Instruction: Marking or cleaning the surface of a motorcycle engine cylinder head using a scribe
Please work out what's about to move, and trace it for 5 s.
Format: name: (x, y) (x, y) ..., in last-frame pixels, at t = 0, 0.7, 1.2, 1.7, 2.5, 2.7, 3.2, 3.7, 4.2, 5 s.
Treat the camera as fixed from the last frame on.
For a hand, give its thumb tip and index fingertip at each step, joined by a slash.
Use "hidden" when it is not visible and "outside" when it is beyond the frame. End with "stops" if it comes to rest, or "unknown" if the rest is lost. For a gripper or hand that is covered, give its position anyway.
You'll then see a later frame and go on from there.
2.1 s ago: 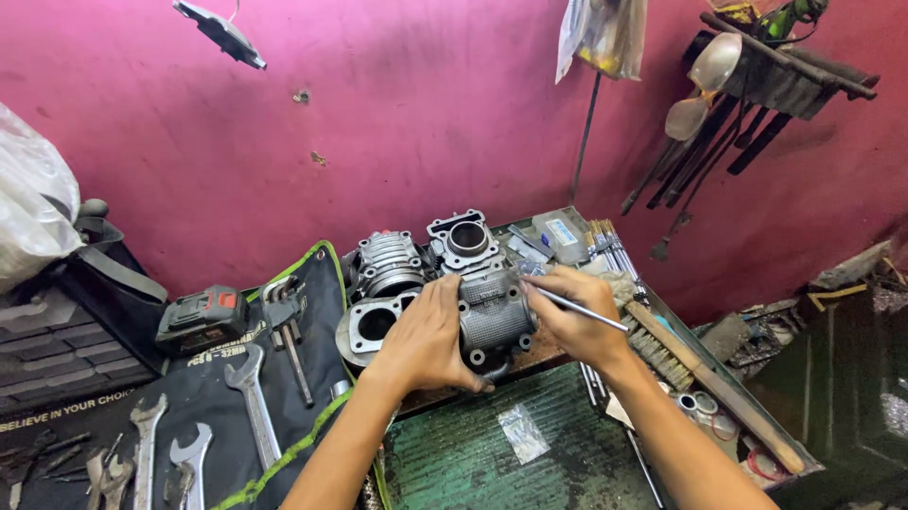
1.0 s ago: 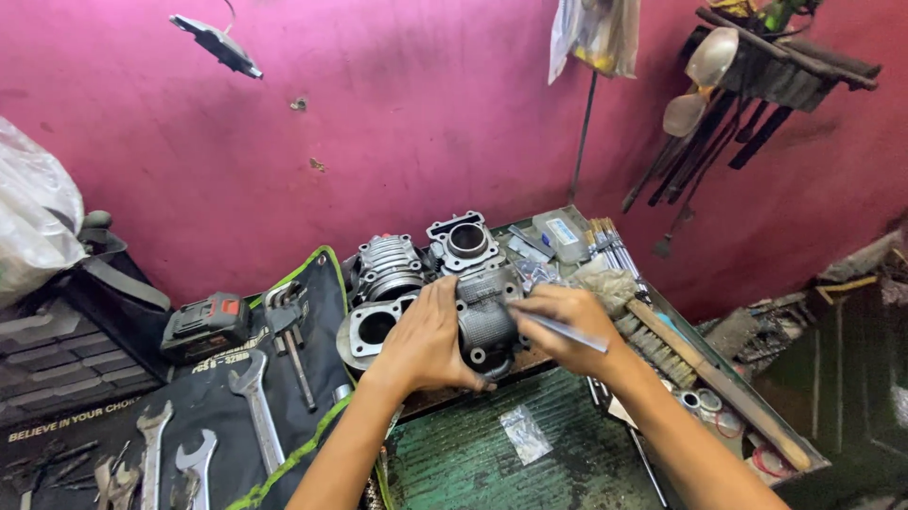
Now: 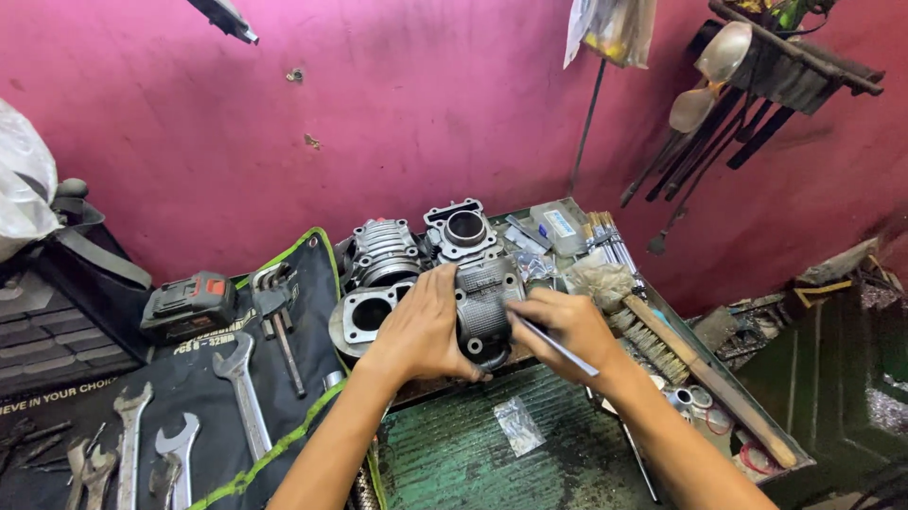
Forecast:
thin silver scribe tool: (550, 341) (549, 346) (560, 355) (556, 346) (543, 368) (560, 348) (541, 370) (555, 355) (537, 368) (535, 378)
right hand: (510, 321)/(505, 316) (514, 318)/(513, 310) (515, 338)/(506, 322) (517, 314)/(513, 303) (508, 340)/(497, 326) (525, 310)/(518, 295) (502, 344)/(495, 318) (517, 318)/(511, 307) (497, 340)/(487, 323) (492, 337)/(487, 316)

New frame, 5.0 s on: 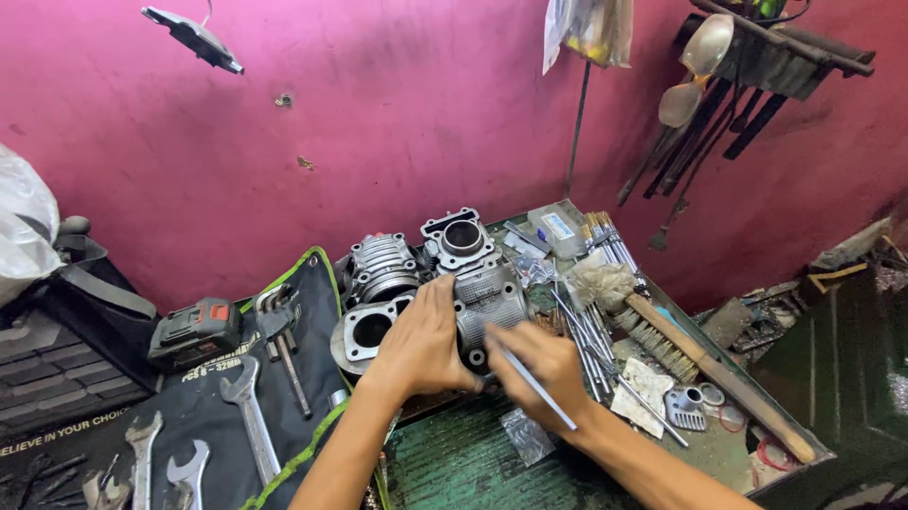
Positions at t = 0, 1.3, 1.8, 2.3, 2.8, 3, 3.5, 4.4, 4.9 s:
thin silver scribe tool: (535, 385) (543, 343) (556, 343) (564, 331) (560, 333) (549, 325) (557, 338) (549, 349) (556, 358)
right hand: (489, 346)/(484, 325) (507, 313)/(501, 300) (513, 319)/(505, 307) (514, 311)/(506, 304) (515, 303)/(506, 292) (509, 304)/(500, 293) (519, 316)/(508, 307) (514, 327)/(503, 314) (516, 323)/(510, 313)

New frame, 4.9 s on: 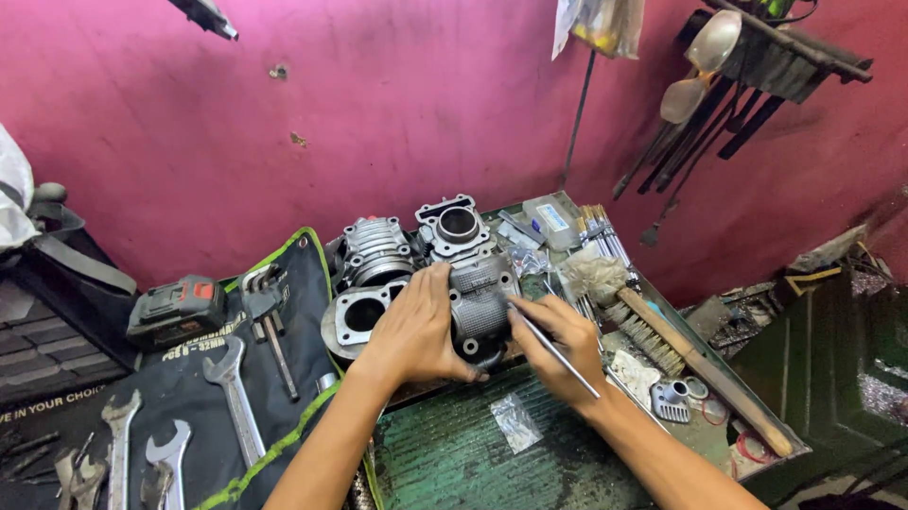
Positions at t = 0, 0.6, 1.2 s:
thin silver scribe tool: (552, 348) (536, 365) (616, 258)
right hand: (513, 313)/(507, 302) (499, 333)/(495, 319) (588, 259)/(585, 300)

